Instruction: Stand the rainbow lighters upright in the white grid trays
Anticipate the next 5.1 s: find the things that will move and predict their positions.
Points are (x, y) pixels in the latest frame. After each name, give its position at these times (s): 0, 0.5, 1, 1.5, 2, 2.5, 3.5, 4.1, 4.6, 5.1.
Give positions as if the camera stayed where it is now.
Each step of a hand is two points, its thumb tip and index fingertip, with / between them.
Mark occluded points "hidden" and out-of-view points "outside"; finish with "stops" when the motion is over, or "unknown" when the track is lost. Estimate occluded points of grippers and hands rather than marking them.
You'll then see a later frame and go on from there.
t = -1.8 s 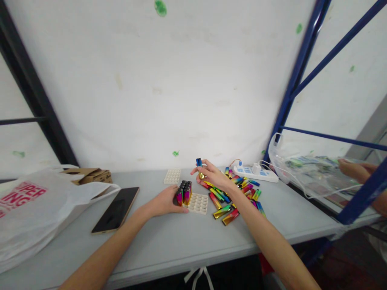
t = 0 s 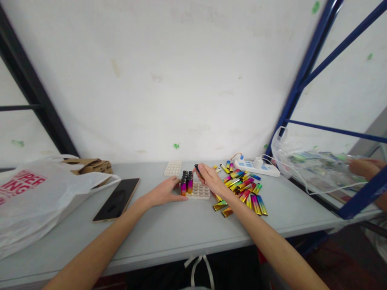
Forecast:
blue-topped rainbow lighter: (198, 172) (191, 187) (190, 189) (190, 190) (190, 189) (189, 188) (185, 193) stops
red-topped rainbow lighter: hidden hidden hidden hidden hidden hidden (220, 161) (205, 169) (203, 170) (199, 174)
right hand: (197, 166)/(194, 172) (189, 181)/(193, 180) (188, 189)/(191, 184) (188, 187)/(190, 182) (187, 188)/(189, 182) (187, 191)/(187, 182) (219, 161)/(218, 161) (202, 162)/(197, 163) (199, 167)/(205, 177) (197, 167)/(196, 174)

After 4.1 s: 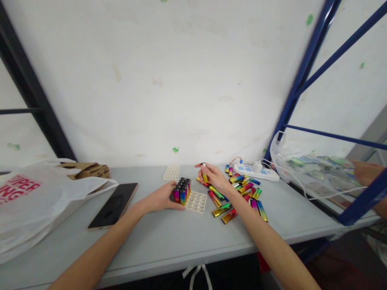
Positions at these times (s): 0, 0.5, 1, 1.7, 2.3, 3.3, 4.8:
red-topped rainbow lighter: (204, 174) (203, 174) (198, 179) (195, 185) stops
red and gold rainbow lighter: (213, 174) (213, 174) (213, 174) (213, 174) (213, 174) (218, 173) (200, 177)
right hand: (201, 166)/(196, 168) (198, 172)/(205, 182) (196, 172)/(196, 179) (193, 185)/(200, 188) (193, 190)/(198, 191) (222, 176)/(215, 174) (200, 167)/(197, 184)

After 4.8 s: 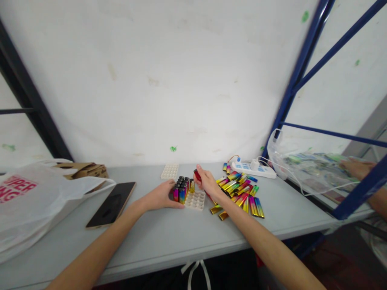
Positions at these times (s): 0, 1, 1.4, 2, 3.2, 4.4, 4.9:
red and gold rainbow lighter: (198, 176) (191, 188) (191, 189) (191, 189) (191, 189) (191, 189) hidden
purple-topped rainbow lighter: (229, 168) (229, 168) (229, 168) hidden (225, 161) (201, 173) (192, 190)
right hand: (197, 166)/(195, 182) (187, 183)/(192, 180) (187, 183)/(192, 180) (224, 157)/(223, 159) (223, 163)/(223, 162) (201, 166)/(196, 171) (189, 185)/(192, 182)

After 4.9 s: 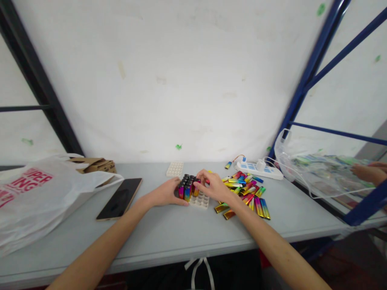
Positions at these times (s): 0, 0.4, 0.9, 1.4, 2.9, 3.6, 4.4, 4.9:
blue and gold rainbow lighter: (228, 165) (228, 165) (226, 160) (221, 162) (203, 176) (194, 192) stops
right hand: (195, 183)/(197, 180) (193, 185)/(197, 183) (226, 161)/(225, 160) (220, 163)/(219, 158) (200, 172)/(201, 178) (194, 186)/(193, 185) stops

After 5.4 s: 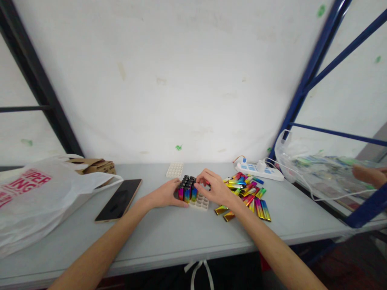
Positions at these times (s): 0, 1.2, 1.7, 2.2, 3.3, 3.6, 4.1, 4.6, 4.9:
blue-topped rainbow lighter: hidden (223, 162) (207, 167) (211, 173) (193, 195) stops
right hand: (196, 185)/(197, 184) (221, 161)/(218, 160) (204, 163)/(203, 171) (205, 170)/(210, 180) (188, 191)/(193, 187) (187, 194)/(193, 189) (187, 194)/(193, 191) (187, 194)/(191, 190) (208, 173)/(208, 174)

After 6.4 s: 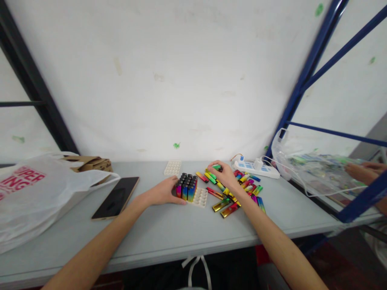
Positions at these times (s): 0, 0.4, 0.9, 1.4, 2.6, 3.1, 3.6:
green-topped rainbow lighter: (215, 168) (209, 170) (208, 176) (205, 178) (200, 184) stops
right hand: (208, 168)/(209, 169) (206, 166)/(204, 174) (207, 170)/(209, 179) (202, 168)/(199, 176) (196, 175)/(200, 176) stops

